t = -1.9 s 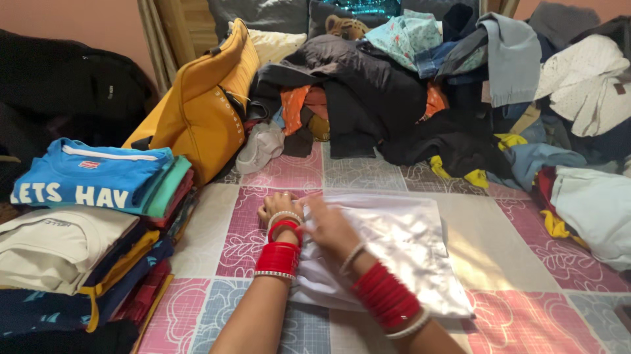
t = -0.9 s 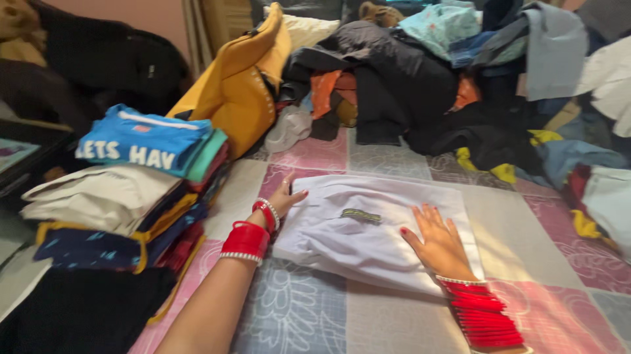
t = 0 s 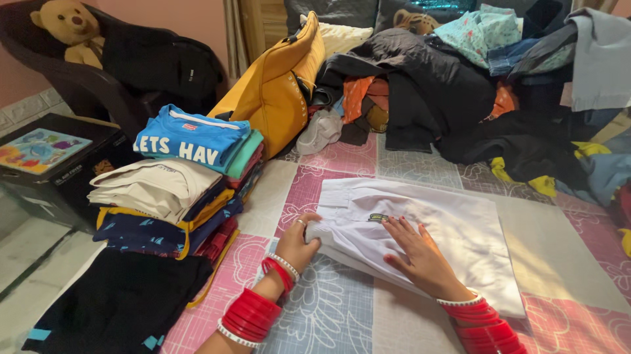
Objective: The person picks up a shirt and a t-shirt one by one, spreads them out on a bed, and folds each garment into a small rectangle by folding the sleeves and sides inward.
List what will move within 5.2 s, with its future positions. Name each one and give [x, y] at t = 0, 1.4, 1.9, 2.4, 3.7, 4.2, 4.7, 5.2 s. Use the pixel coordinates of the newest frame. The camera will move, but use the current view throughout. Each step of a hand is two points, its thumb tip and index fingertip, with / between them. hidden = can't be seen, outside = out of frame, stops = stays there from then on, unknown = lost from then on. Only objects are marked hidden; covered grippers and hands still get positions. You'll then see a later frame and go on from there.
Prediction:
white garment with green label: [409, 241] [396, 232] [397, 229] [394, 233] [386, 235] [388, 240] [399, 237] [389, 235]
left hand: [319, 240]/[319, 219] [379, 234]/[364, 202] [372, 200]/[361, 178] [331, 186]/[335, 178] [339, 211]/[339, 207] [354, 213]/[344, 189] [351, 208]/[346, 187] [355, 211]/[344, 188]
right hand: [385, 257]/[386, 221] [444, 228]/[475, 213] [456, 220]/[462, 205] [461, 228]/[444, 189] [427, 234]/[425, 212] [445, 233]/[462, 220] [346, 208]/[351, 192] [414, 195]/[434, 180]

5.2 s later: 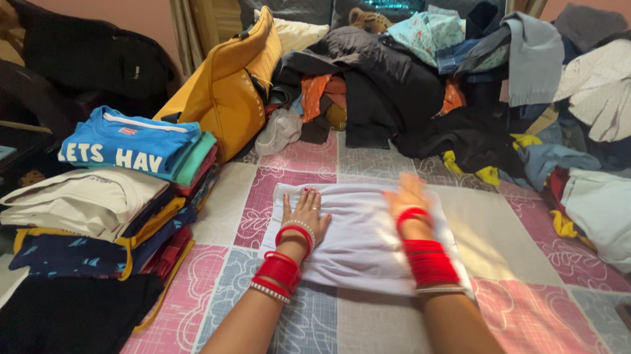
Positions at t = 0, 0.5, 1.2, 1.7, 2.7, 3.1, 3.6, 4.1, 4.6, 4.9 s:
white garment with green label: [363, 237] [365, 240] [363, 242] [372, 241] [322, 227] stops
left hand: [328, 215]/[316, 191] [329, 217]/[318, 193] [327, 218]/[316, 193] [369, 228]/[349, 202] [366, 260]/[359, 239] [360, 280]/[348, 260] [339, 256]/[331, 252] [362, 184]/[353, 174] [367, 170]/[359, 173] [358, 248]/[370, 228]
right hand: [385, 194]/[404, 179] [421, 216]/[429, 199] [413, 247]/[429, 223] [452, 238]/[477, 223] [291, 223]/[309, 188] [297, 207]/[296, 192] [315, 252]/[325, 229] [307, 249]/[320, 225] [309, 252]/[319, 222] [310, 251]/[323, 231]

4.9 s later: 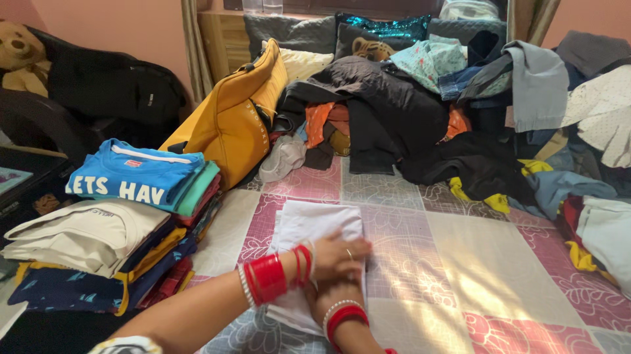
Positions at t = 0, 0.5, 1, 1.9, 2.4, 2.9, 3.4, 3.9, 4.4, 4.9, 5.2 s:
white garment with green label: [315, 261] [315, 259] [315, 260] [314, 262] [312, 271] [332, 272] stops
left hand: [355, 277]/[367, 255] [359, 210]/[345, 203] [359, 205]/[357, 200] [321, 216]/[317, 196] [318, 222]/[310, 208] [293, 250]/[267, 242] [377, 252]/[368, 227] [372, 245]/[366, 226] [368, 240]/[364, 225] [368, 242]/[360, 224] [393, 325]/[380, 257]
right hand: [304, 282]/[318, 260] [301, 280]/[314, 248] [300, 281]/[314, 250] [300, 284]/[311, 252] [324, 306]/[328, 283] [387, 263]/[386, 240] [403, 273]/[396, 256] [415, 258]/[412, 250] [405, 265]/[403, 262] [418, 285]/[415, 272] [405, 282]/[405, 260]

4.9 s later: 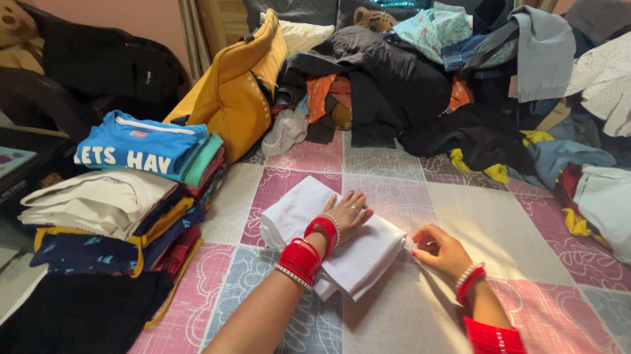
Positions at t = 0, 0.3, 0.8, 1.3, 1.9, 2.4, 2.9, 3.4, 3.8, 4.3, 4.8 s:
white garment with green label: [333, 236] [332, 237] [327, 236] [330, 241] [334, 236] [336, 244] [324, 241] [336, 222] [323, 202] [331, 243] [328, 237]
left hand: [370, 211]/[363, 195] [393, 284]/[382, 224] [352, 284]/[355, 275] [301, 236]/[316, 223] [278, 211]/[291, 200] [312, 196]/[315, 189] [306, 200]/[295, 183] [293, 211]/[291, 209] [273, 200]/[277, 200] [328, 245]/[325, 217] [294, 235]/[261, 212]
right hand: [417, 250]/[415, 239] [405, 248]/[405, 228] [410, 248]/[406, 243] [406, 253]/[399, 247] [362, 280]/[337, 260] [332, 228]/[336, 203] [355, 235]/[382, 213] [381, 208]/[382, 197] [386, 216]/[376, 214] [325, 238]/[324, 212] [370, 221]/[390, 203]

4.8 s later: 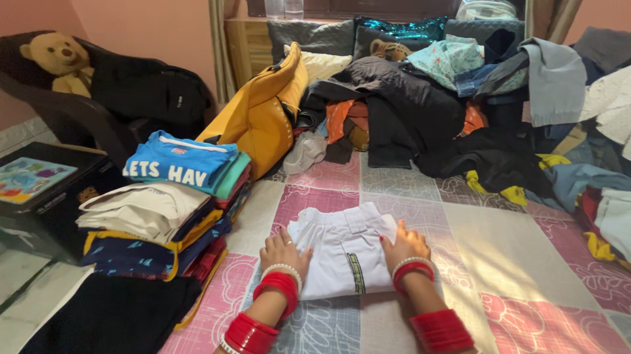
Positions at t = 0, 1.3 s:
white garment with green label: [342, 251] [283, 238]
left hand: [310, 248]/[279, 225] [274, 268]/[279, 269]
right hand: [382, 236]/[402, 219] [288, 196]/[290, 180]

